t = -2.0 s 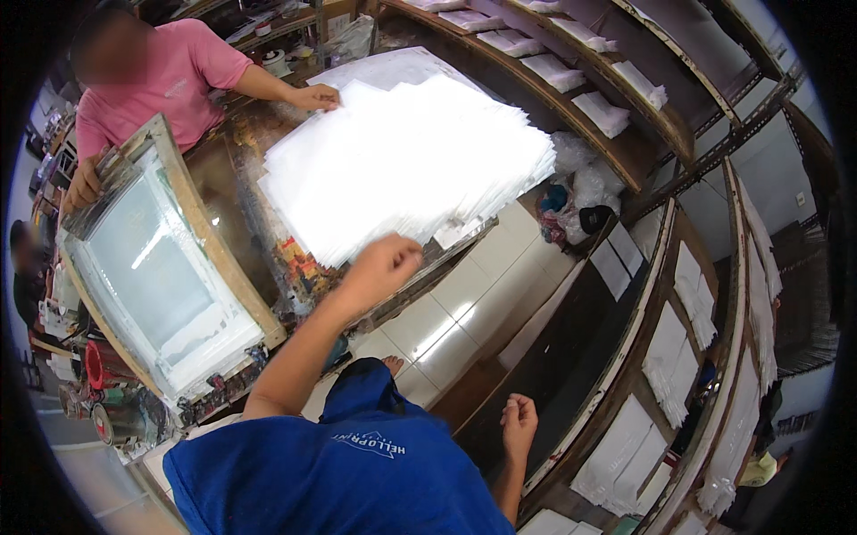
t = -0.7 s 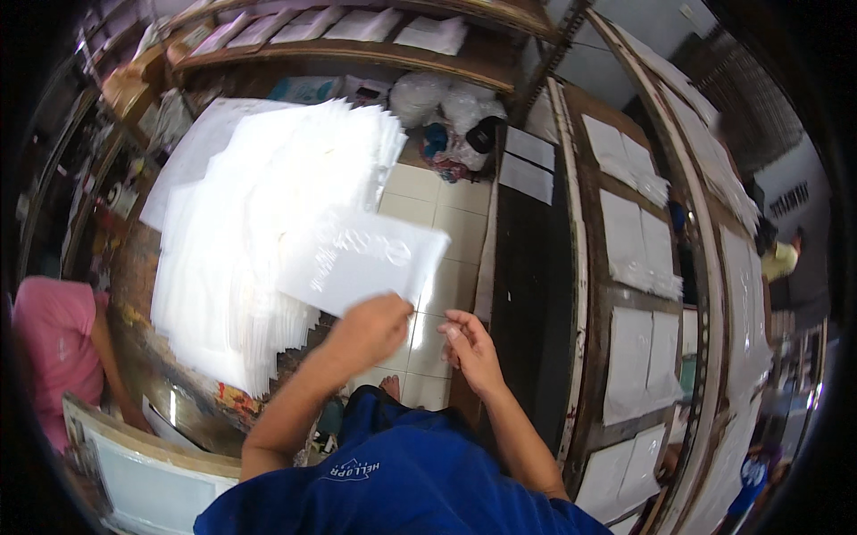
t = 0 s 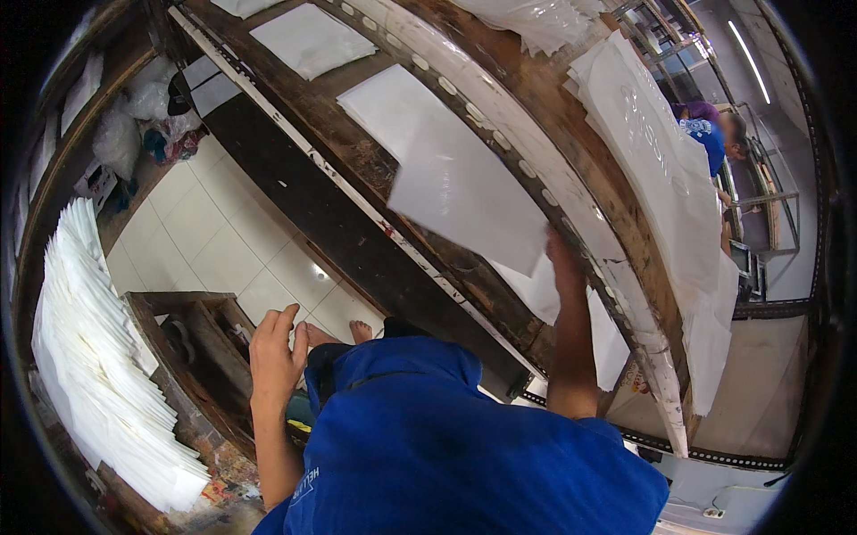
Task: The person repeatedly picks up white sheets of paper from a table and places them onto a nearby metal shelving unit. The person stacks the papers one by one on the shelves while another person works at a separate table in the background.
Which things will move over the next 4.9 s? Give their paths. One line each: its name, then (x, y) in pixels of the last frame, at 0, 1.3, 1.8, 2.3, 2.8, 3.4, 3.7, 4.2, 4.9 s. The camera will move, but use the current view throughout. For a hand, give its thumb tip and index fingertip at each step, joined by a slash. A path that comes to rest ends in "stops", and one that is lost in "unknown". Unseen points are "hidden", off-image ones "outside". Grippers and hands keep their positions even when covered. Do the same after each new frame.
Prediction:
translucent white printed sheet: (469, 195) (406, 126) stops
translucent white printed sheet: hidden hidden hidden hidden outside (147, 470) (120, 451) (163, 246) (479, 95)
left hand: (301, 326)/(296, 308) (316, 343)/(306, 332) (219, 348)/(213, 346) (156, 354)/(151, 348) (112, 403)/(107, 401) (128, 397)/(132, 409) (123, 403)/(123, 402) (184, 306)/(175, 282) (195, 312)/(188, 299)
right hand: (556, 228)/(548, 231) (468, 234)/(467, 225) (277, 278)/(273, 271) (212, 298)/(208, 290) (189, 297)/(188, 292) (204, 286)/(204, 279) (184, 299)/(180, 290) (178, 249)/(172, 247) (523, 107)/(533, 106)

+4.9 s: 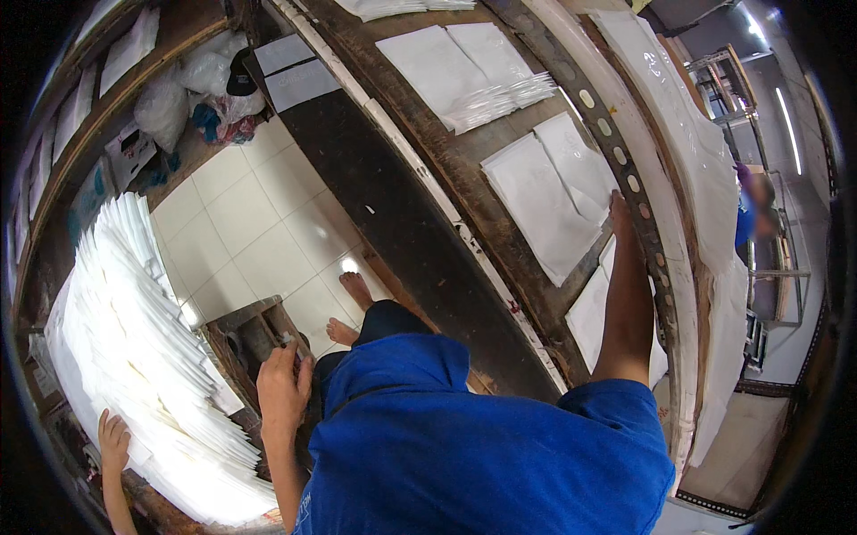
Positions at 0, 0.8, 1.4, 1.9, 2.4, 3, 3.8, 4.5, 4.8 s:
left hand: (307, 361)/(297, 345) (320, 356)/(306, 337) (311, 356)/(294, 346) (317, 341)/(302, 338) (304, 325)/(294, 326) (316, 336)/(313, 323) (321, 328)/(313, 313) (293, 350)/(285, 341) (278, 345)/(270, 334)
right hand: (616, 190)/(622, 189) (606, 187)/(608, 183) (344, 285)/(342, 285) (366, 241)/(368, 241) (378, 254)/(381, 256) (302, 365)/(276, 349) (332, 307)/(321, 303) (379, 276)/(376, 275) (350, 261)/(353, 261)

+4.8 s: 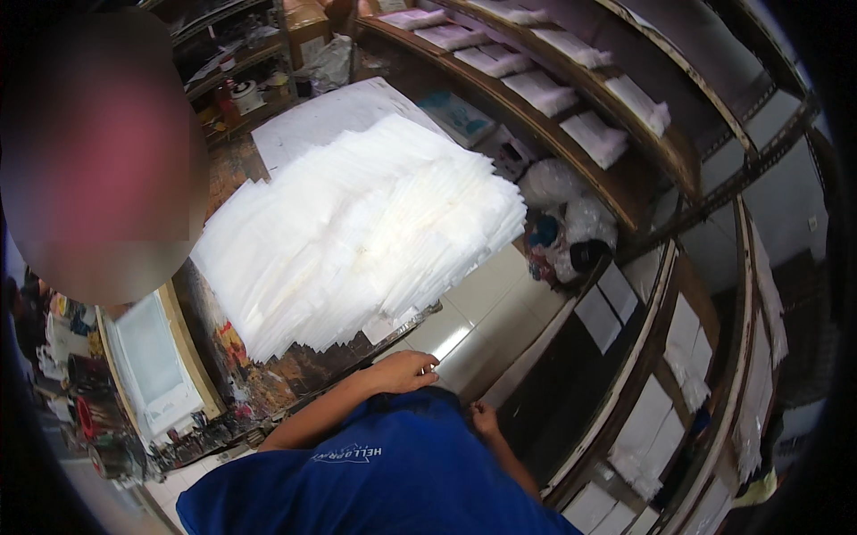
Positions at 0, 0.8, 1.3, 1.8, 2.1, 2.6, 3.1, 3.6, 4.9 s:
translucent white printed sheet: hidden hidden (174, 291) (259, 221) (283, 212) (410, 152) (550, 395) (546, 518) hidden
left hand: (436, 377)/(436, 365) (406, 379)/(404, 370) (420, 383)/(417, 372) (327, 166)/(316, 167) (303, 173)/(289, 158) (432, 185)/(436, 173) (531, 428)/(545, 422) (508, 428)/(515, 419) (462, 403)/(459, 393)
right hand: (471, 406)/(469, 408) (477, 427)/(474, 425) (479, 412)/(477, 416) (481, 418)/(478, 423) (472, 426)/(470, 427) (507, 367)/(524, 351) (558, 423)/(563, 411) outside (527, 402)/(525, 398)

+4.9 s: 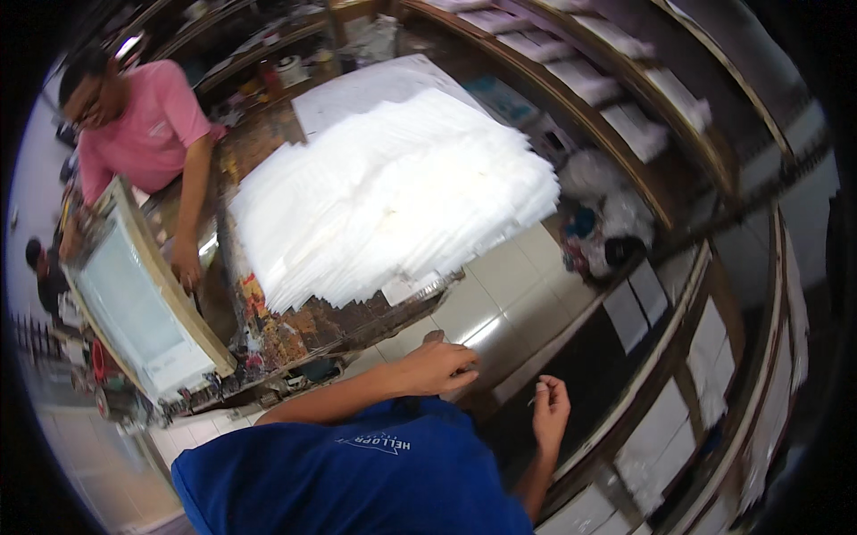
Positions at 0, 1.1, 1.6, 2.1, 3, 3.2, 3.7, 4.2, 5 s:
translucent white printed sheet: hidden (354, 151) (381, 146) (434, 191) (528, 256) (537, 262) (562, 280) (669, 436) (656, 472)
left hand: (474, 375)/(473, 365) (377, 120)/(365, 122) (372, 124)/(366, 122) (479, 227)/(482, 216) (518, 220)/(535, 215) (517, 215)/(538, 217) (520, 220)/(537, 231) (530, 241)/(539, 256) (534, 245)/(539, 258)
right hand: (542, 386)/(541, 382) (527, 310)/(528, 307) (540, 310)/(540, 308) (493, 219)/(485, 200) (588, 289)/(584, 290) (595, 295)/(591, 297) (617, 315)/(614, 304) (666, 479)/(667, 484) (640, 504)/(638, 507)

